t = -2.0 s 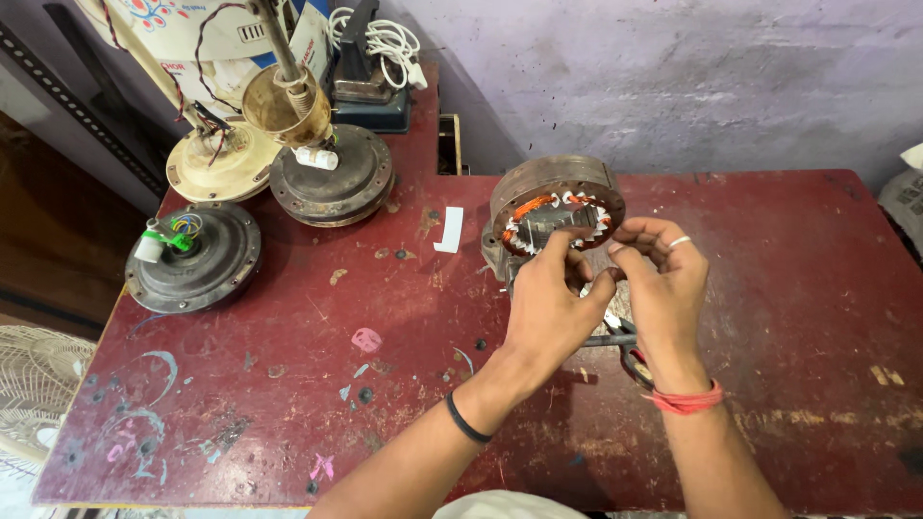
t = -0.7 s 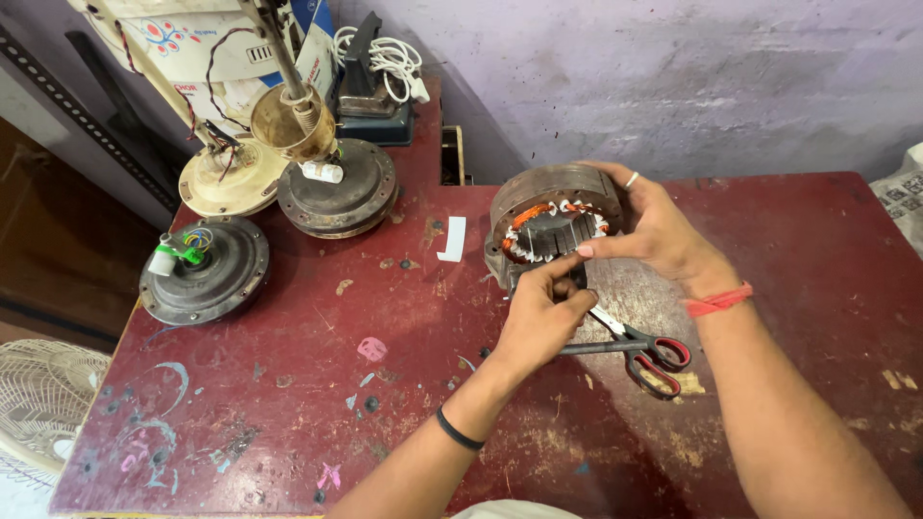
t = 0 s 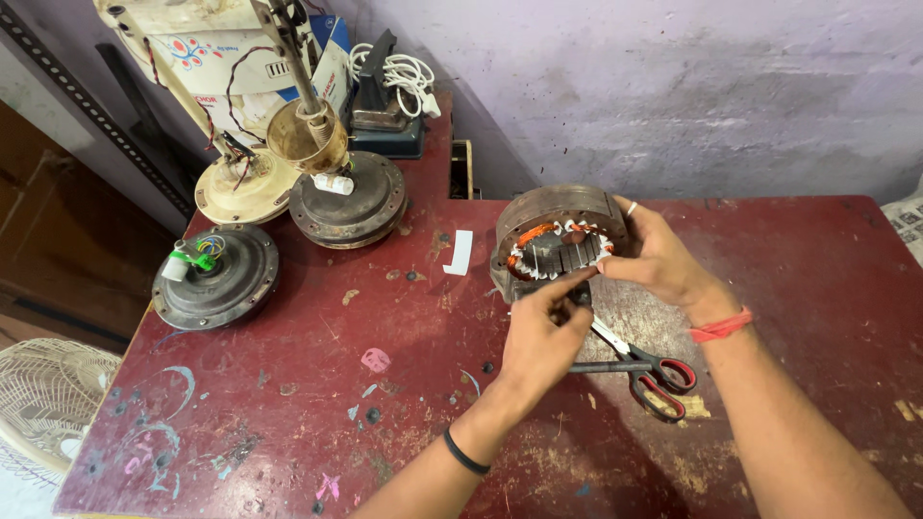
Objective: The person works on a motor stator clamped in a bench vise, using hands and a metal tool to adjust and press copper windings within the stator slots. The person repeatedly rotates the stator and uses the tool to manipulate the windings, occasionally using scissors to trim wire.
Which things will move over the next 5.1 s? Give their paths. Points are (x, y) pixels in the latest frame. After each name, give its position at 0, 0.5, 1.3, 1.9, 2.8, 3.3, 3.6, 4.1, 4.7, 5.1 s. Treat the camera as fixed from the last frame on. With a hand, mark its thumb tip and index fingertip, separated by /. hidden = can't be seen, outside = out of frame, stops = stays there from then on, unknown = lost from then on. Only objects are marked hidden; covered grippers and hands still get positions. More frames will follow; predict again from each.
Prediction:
left hand: (583, 309)/(590, 267) (584, 317)/(589, 268) (580, 307)/(586, 261) (591, 290)/(579, 255) (603, 284)/(596, 270) (604, 294)/(595, 269) (596, 268)/(615, 279) (595, 266)/(601, 275) (597, 280)/(602, 284) (484, 194)/(486, 180)
right hand: (601, 264)/(582, 205) (599, 265)/(590, 205) (613, 265)/(598, 201) (618, 272)/(607, 202) (606, 260)/(604, 203) (609, 261)/(603, 192) (612, 262)/(589, 195) (609, 263)/(585, 202) (610, 261)/(590, 203) (604, 251)/(633, 189)

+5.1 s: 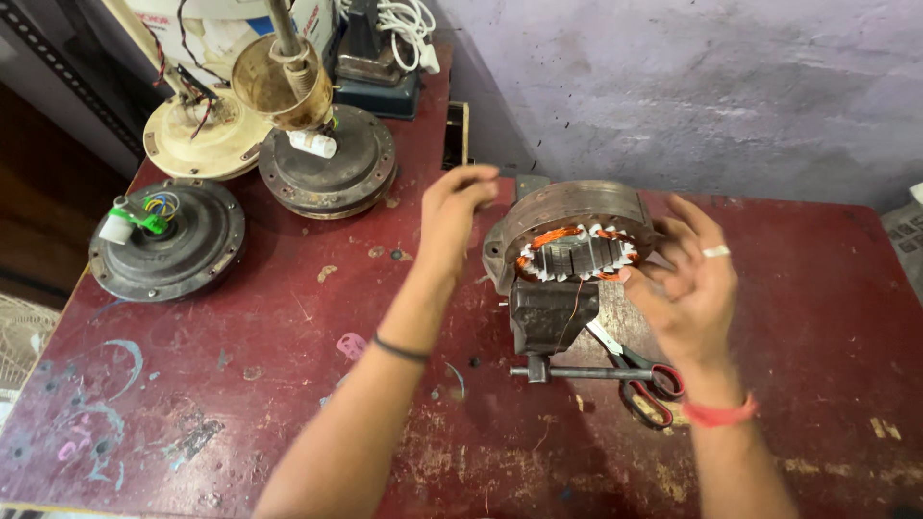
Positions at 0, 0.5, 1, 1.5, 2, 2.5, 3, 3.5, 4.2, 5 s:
left hand: (494, 184)/(498, 169) (592, 231)/(595, 238) (598, 238)/(611, 236) (592, 235)/(593, 241) (597, 234)/(616, 230) (592, 228)/(600, 233) (598, 228)/(602, 238) (597, 217)/(604, 226) (572, 220)/(579, 222) (549, 235)/(567, 204)
right hand: (627, 269)/(669, 203) (623, 273)/(651, 250) (611, 267)/(656, 260) (595, 271)/(647, 262) (604, 276)/(634, 258) (620, 271)/(639, 262) (622, 276)/(631, 270) (623, 288)/(630, 281) (581, 322)/(598, 317) (578, 305)/(589, 308)

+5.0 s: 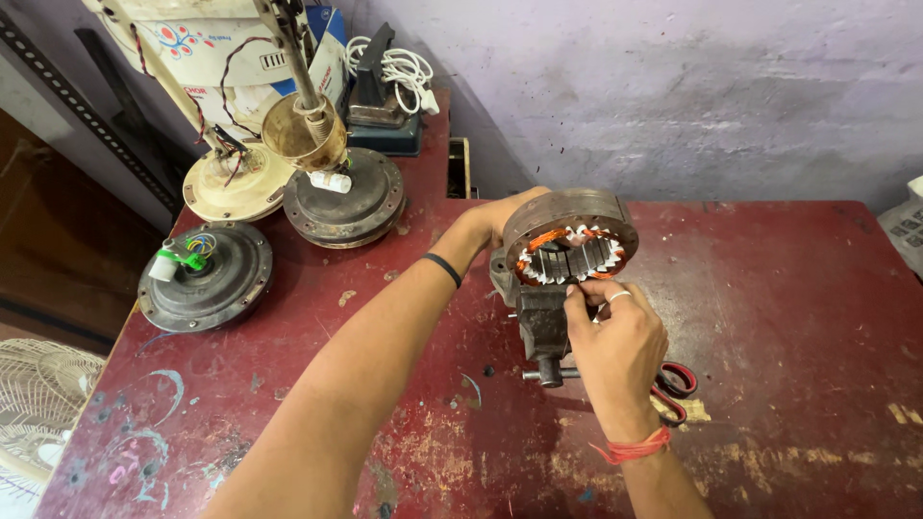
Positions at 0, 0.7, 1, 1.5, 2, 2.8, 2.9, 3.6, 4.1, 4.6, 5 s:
left hand: (547, 240)/(561, 210) (563, 235)/(572, 230) (569, 225)/(579, 229) (571, 224)/(581, 226) (567, 235)/(582, 228) (576, 230)/(598, 208) (580, 216)/(595, 208) (486, 280)/(478, 229) (596, 315)/(590, 281) (603, 314)/(602, 272) (603, 315)/(602, 270)
right hand: (574, 291)/(585, 293) (576, 291)/(584, 291) (579, 297)/(584, 298) (595, 324)/(602, 314) (608, 265)/(624, 257) (617, 258)/(656, 253) (621, 257)/(659, 248) (619, 275)/(648, 262) (647, 375)/(649, 365) (661, 391)/(671, 379) (705, 388)/(688, 373)

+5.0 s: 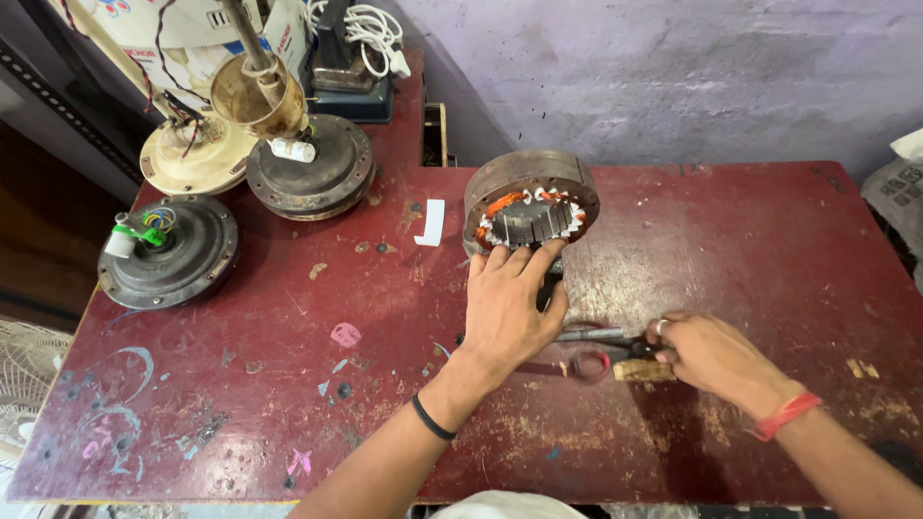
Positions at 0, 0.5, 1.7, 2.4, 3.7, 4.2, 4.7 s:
scissors with red and black handles: (632, 347) (748, 235) (525, 213) (576, 200) (690, 349) (671, 356) (671, 356)
left hand: (560, 284)/(559, 238) (502, 246)/(431, 184) (526, 261)/(516, 195) (526, 253)/(513, 193) (509, 184)/(521, 188) (529, 203)/(537, 203) (527, 213)/(534, 205)
right hand: (670, 355)/(654, 341) (707, 281)/(704, 279) (565, 229)/(570, 221) (601, 224)/(598, 212) (697, 373)/(705, 376) (546, 272)/(558, 263) (536, 253)/(543, 245)

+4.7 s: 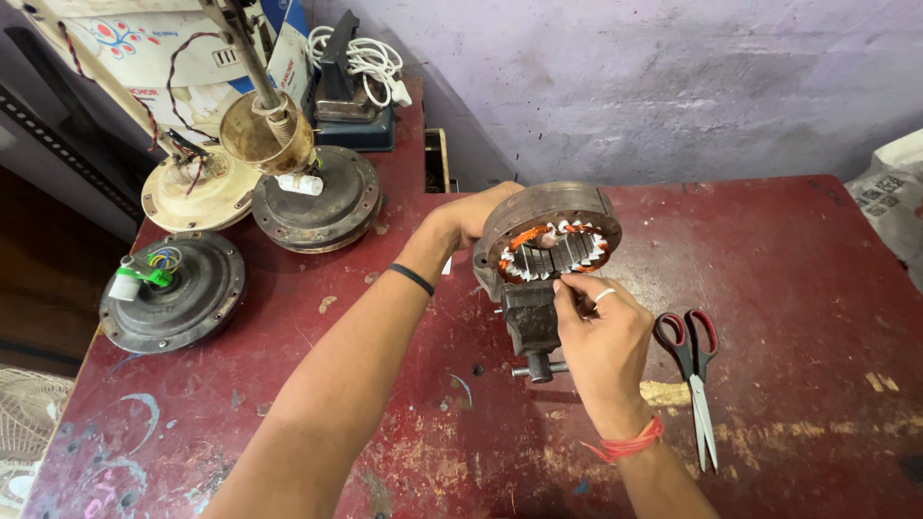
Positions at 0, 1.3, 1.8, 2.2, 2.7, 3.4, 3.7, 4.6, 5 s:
left hand: (546, 241)/(550, 232) (555, 237)/(572, 228) (559, 233)/(571, 227) (556, 231)/(570, 226) (561, 229)/(580, 217) (548, 230)/(556, 230) (548, 228)/(557, 228) (564, 212)/(581, 213) (567, 214)/(582, 214)
right hand: (561, 285)/(568, 276) (600, 269)/(626, 247) (599, 262)/(631, 262) (603, 263)/(627, 266) (603, 270)/(629, 268) (572, 291)/(579, 286) (573, 287)/(580, 285) (578, 296)/(582, 291) (583, 334)/(583, 333)

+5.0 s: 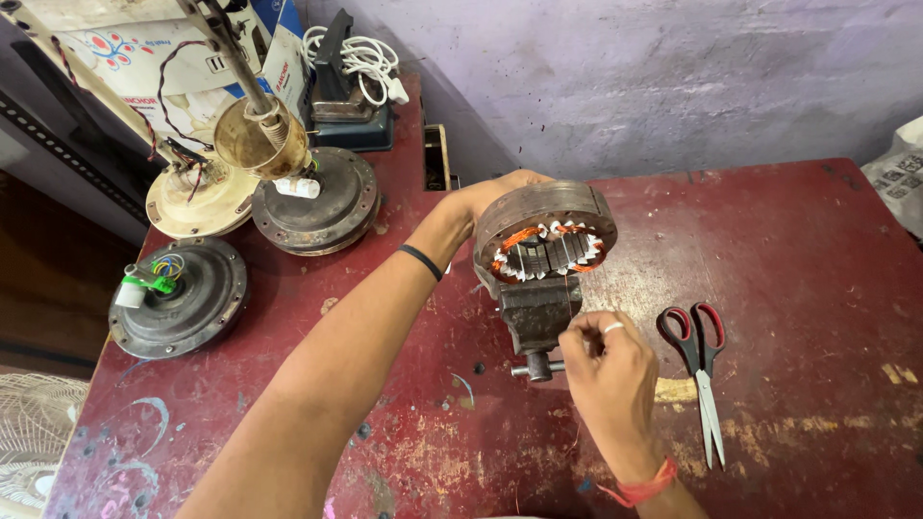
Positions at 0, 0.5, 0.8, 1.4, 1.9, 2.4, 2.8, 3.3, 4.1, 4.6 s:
left hand: (559, 209)/(575, 208) (541, 213)/(564, 188) (486, 187)/(491, 184) (518, 341)/(527, 318) (544, 329)/(568, 292) (569, 318)/(568, 296) (572, 311)/(565, 295) (553, 288)/(477, 227) (549, 280)/(482, 219) (549, 291)/(485, 219)
right hand: (577, 332)/(578, 330) (585, 365)/(584, 364) (629, 260)/(631, 258) (558, 316)/(569, 311) (562, 329)/(574, 319) (577, 356)/(571, 353) (571, 274)/(569, 261) (548, 256)/(552, 246) (565, 329)/(570, 310) (572, 288)/(574, 283)

